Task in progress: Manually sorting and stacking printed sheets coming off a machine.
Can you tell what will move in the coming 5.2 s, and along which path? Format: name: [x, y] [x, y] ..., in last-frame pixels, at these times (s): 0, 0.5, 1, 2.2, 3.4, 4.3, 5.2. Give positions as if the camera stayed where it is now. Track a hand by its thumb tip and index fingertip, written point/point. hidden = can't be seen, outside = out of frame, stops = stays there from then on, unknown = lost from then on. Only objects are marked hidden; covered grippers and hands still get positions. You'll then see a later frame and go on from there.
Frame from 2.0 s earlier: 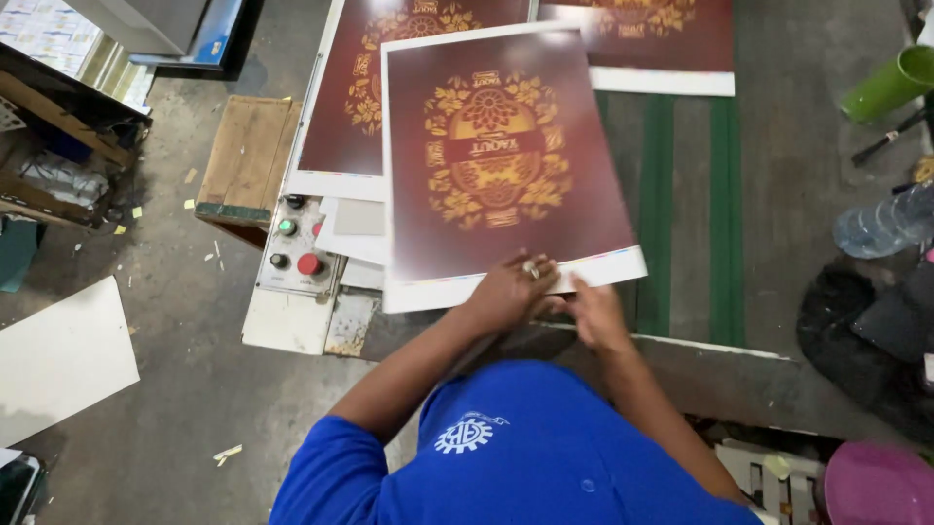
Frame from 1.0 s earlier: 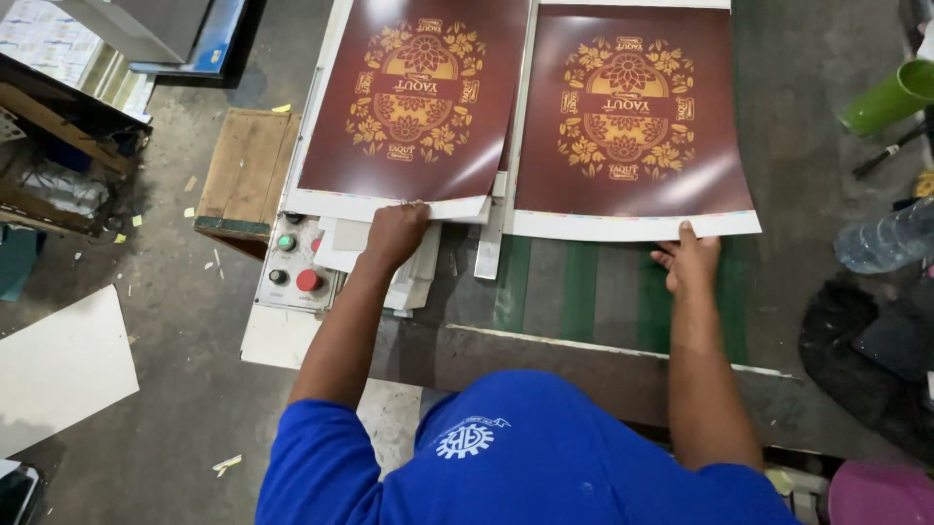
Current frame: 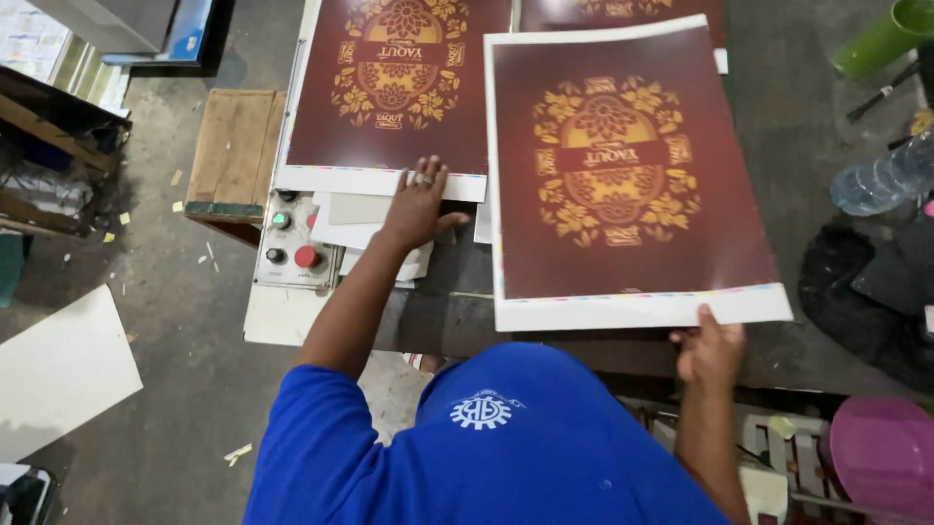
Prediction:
maroon and gold printed sheet: [620, 172] [631, 169] [623, 93] hidden hidden hidden hidden
maroon and gold printed sheet: [397, 70] [418, 73] [422, 86] [655, 153] [611, 63] outside hidden
maroon and gold printed sheet: hidden hidden [483, 170] [483, 170] [405, 67] [606, 153] [605, 77]
maroon and gold printed sheet: hidden hidden hidden hidden [465, 127] [465, 127] [398, 52]
left hand: [465, 209]/[446, 168] [423, 180]/[420, 182] [420, 209]/[422, 196] [454, 243]/[417, 180] [380, 201]/[380, 193] [462, 211]/[462, 178] [426, 178]/[400, 161]
right hand: [701, 305]/[710, 293] [699, 304]/[707, 297] [682, 221]/[676, 219] [734, 307]/[732, 300] [692, 176]/[681, 176] [672, 288]/[676, 281] [670, 227]/[663, 225]

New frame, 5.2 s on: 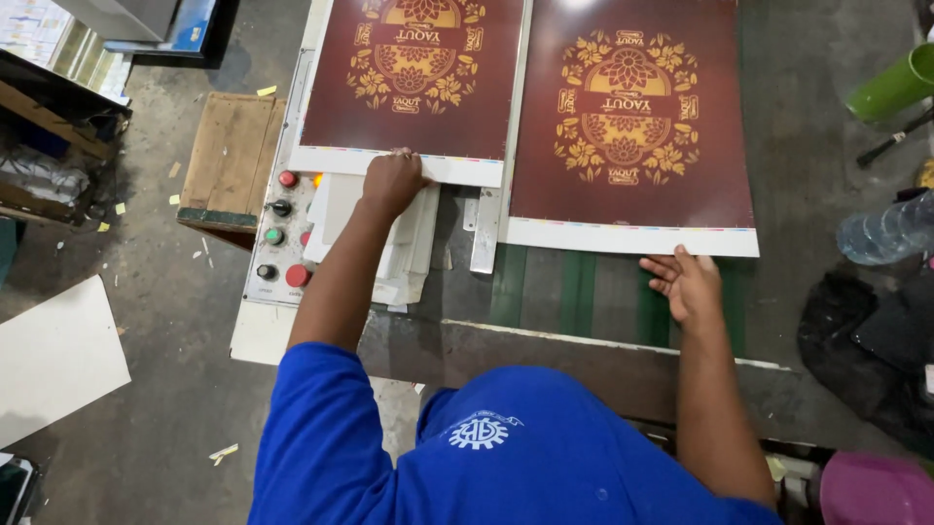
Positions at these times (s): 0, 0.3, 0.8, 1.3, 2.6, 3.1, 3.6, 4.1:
maroon and gold printed sheet: [632, 117] [656, 57] [656, 57] [656, 57] hidden hidden hidden hidden
maroon and gold printed sheet: [413, 58] [423, 56] [429, 60] [509, 163] [604, 156] [664, 85] outside outside
maroon and gold printed sheet: hidden hidden hidden [383, 93] [383, 93] [383, 93] outside outside
left hand: [434, 184]/[408, 166] [427, 172]/[419, 161] [418, 150]/[411, 153] [563, 292]/[568, 267] [458, 223]/[451, 193] [433, 202]/[439, 178] [428, 200]/[437, 184] [520, 183]/[525, 142]
right hand: [679, 247]/[672, 244] [675, 286]/[677, 270] [639, 290]/[636, 274] [576, 269]/[565, 260] [673, 282]/[676, 275] [716, 218]/[722, 210] [688, 22]/[690, 24] [571, 218]/[564, 201]

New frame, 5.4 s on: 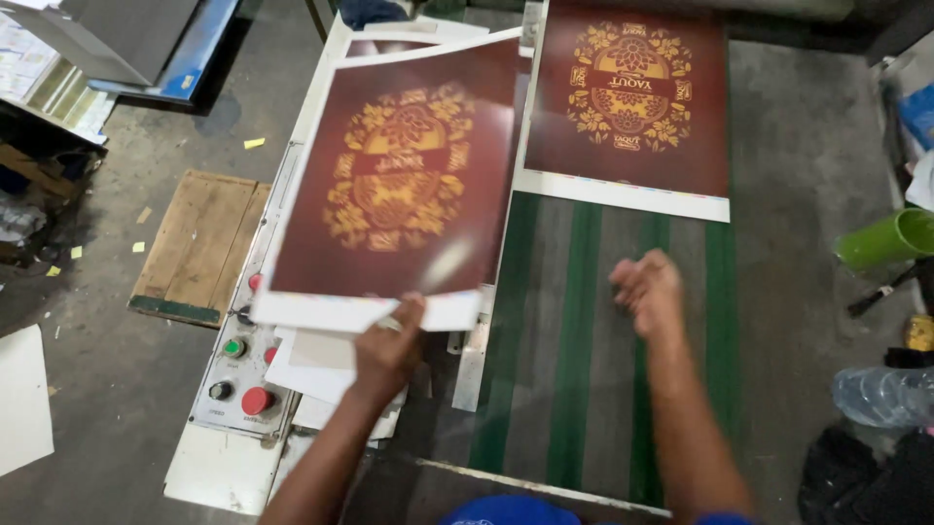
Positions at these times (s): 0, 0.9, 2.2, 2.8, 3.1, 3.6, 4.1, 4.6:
maroon and gold printed sheet: [397, 175] [636, 290] [619, 191] [619, 191] hidden hidden hidden hidden
maroon and gold printed sheet: hidden [407, 175] [398, 210] [623, 311] [631, 314] [640, 198] [649, 183] [649, 183]
maroon and gold printed sheet: hidden hidden [452, 342] [452, 342] [394, 240] [442, 264] [506, 320] [651, 359]
left hand: [412, 322]/[419, 297] [409, 312]/[403, 287] [424, 315]/[426, 298] [417, 343]/[408, 293] [363, 310]/[364, 310] [410, 343]/[416, 330] [528, 429]/[533, 403] [432, 319]/[423, 266]
right hand: [640, 262]/[639, 270] [705, 424]/[714, 409] [554, 399]/[551, 369] [690, 442]/[699, 423] [684, 449]/[687, 435] [674, 292]/[662, 287] [562, 413]/[553, 401] [707, 489]/[711, 476]

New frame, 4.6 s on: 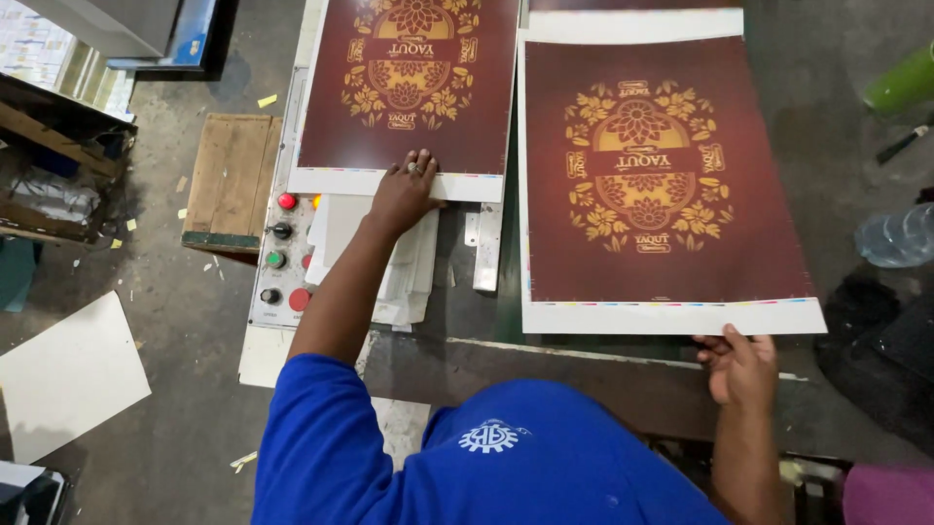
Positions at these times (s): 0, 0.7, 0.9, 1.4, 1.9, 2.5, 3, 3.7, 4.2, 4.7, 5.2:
maroon and gold printed sheet: [649, 175] [630, 90] [625, 74] [625, 74] hidden hidden hidden hidden hidden hidden hidden
maroon and gold printed sheet: [412, 66] [409, 79] [400, 83] [488, 164] [618, 200] [614, 139] [602, 144] [602, 144] hidden hidden hidden
maroon and gold printed sheet: hidden hidden hidden [341, 138] [341, 138] [400, 108] [457, 168] [592, 198] [637, 210] [615, 119] [625, 96]
maroon and gold printed sheet: hidden hidden hidden hidden hidden hidden [322, 125] [322, 125] [407, 101] [396, 95] [449, 119]
left hand: [445, 208]/[429, 159] [423, 202]/[426, 184] [401, 187]/[403, 172] [529, 278]/[526, 253] [440, 200]/[435, 174] [424, 205]/[429, 191] [537, 296]/[542, 272] [489, 236]/[464, 173] [446, 194]/[451, 169] [437, 212]/[439, 196] [530, 259]/[532, 237]
right hand: [729, 326]/[734, 315] [688, 216]/[684, 209] [669, 238]/[674, 226] [603, 284]/[608, 268] [726, 353]/[726, 342] [700, 267]/[697, 260] [574, 305]/[570, 284] [704, 349]/[707, 337] [735, 373]/[743, 357] [709, 249]/[705, 241] [594, 295]/[598, 268]

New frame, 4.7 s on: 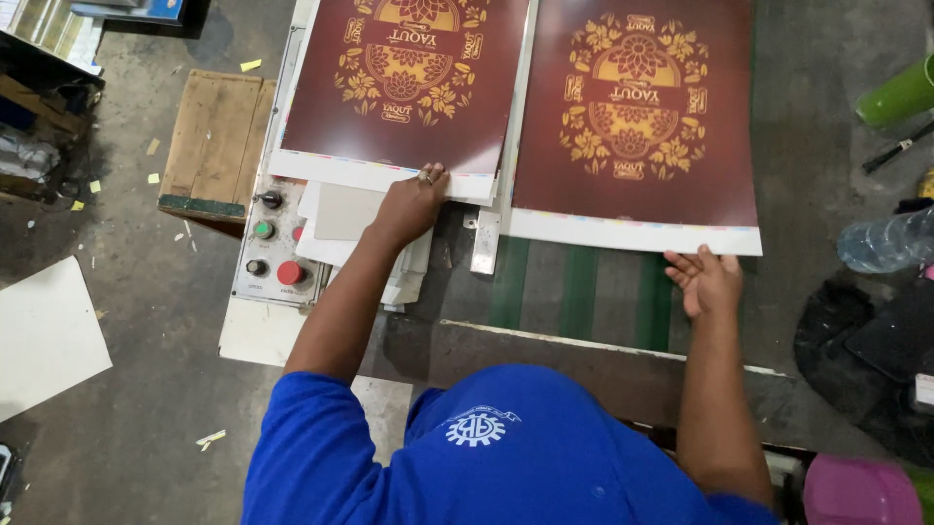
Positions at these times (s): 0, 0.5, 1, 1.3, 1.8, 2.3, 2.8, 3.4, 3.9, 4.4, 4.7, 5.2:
maroon and gold printed sheet: [636, 105] [680, 73] [680, 73] hidden hidden hidden hidden hidden hidden hidden hidden hidden
maroon and gold printed sheet: [409, 61] [469, 89] [565, 157] [632, 166] [638, 153] [644, 58] outside outside outside hidden hidden hidden
maroon and gold printed sheet: hidden [328, 120] [328, 120] [328, 120] [408, 77] outside outside [549, 88] [642, 148] [639, 48] [667, 6] [667, 6]
maroon and gold printed sheet: hidden hidden hidden hidden hidden hidden hidden [372, 30] [404, 28] [398, 38] [435, 69] [567, 164]
left hand: [438, 189]/[441, 173] [533, 243]/[536, 221] [511, 211]/[505, 199] [477, 214]/[457, 156] [446, 172]/[450, 158] [447, 172]/[448, 162] [442, 163]/[446, 146] [510, 197]/[492, 181] [437, 160]/[440, 145] [423, 177]/[431, 161] [489, 220]/[492, 199] [487, 197]/[491, 182]
right hand: [704, 246]/[700, 237] [591, 284]/[596, 257] [650, 296]/[653, 282] [708, 321]/[712, 310] [708, 303]/[710, 293] [721, 191]/[722, 180] [703, 130]/[700, 128] [646, 268]/[649, 257] [724, 311]/[728, 306] [715, 197]/[712, 191] [618, 256]/[619, 236] [670, 301]/[675, 291]

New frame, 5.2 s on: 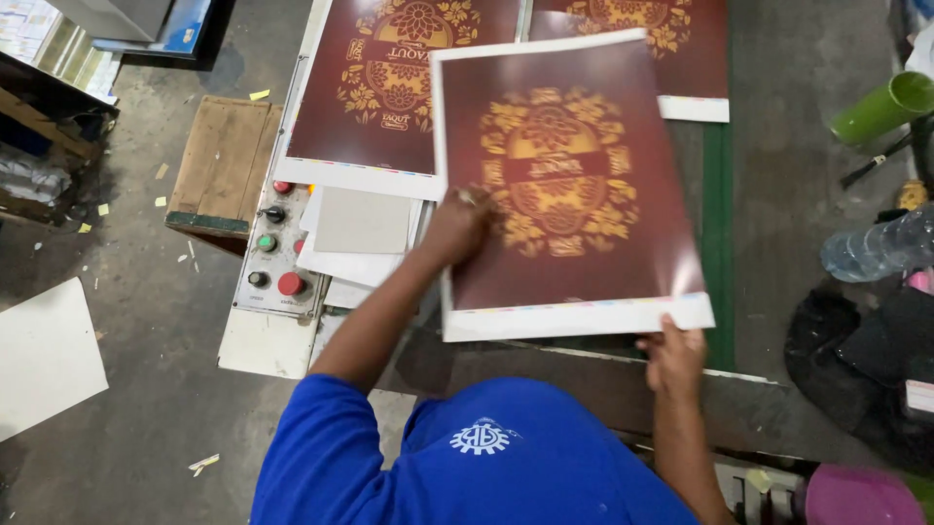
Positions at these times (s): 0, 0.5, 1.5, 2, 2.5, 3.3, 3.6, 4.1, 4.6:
maroon and gold printed sheet: [562, 182] [655, 216] [627, 97] outside outside hidden hidden hidden hidden
maroon and gold printed sheet: [391, 70] [409, 66] [409, 86] [417, 78] [542, 110] [630, 138] [627, 80] [645, 23] [645, 23]
maroon and gold printed sheet: hidden hidden hidden hidden [391, 69] [420, 75] [422, 78] [456, 102] [623, 200]
left hand: [487, 215]/[490, 201] [438, 171]/[438, 167] [430, 215]/[435, 201] [431, 212]/[435, 193] [556, 272]/[558, 245] [450, 184]/[451, 185] [458, 203]/[460, 196] [496, 245]/[505, 220] [482, 213]/[479, 185]
right hand: [666, 314]/[670, 305] [742, 369]/[749, 358] [702, 220]/[704, 213] [706, 108]/[698, 112] [587, 261]/[582, 252] [712, 270]/[711, 265] [707, 195]/[710, 191] [585, 256]/[592, 218] [701, 346]/[708, 337]

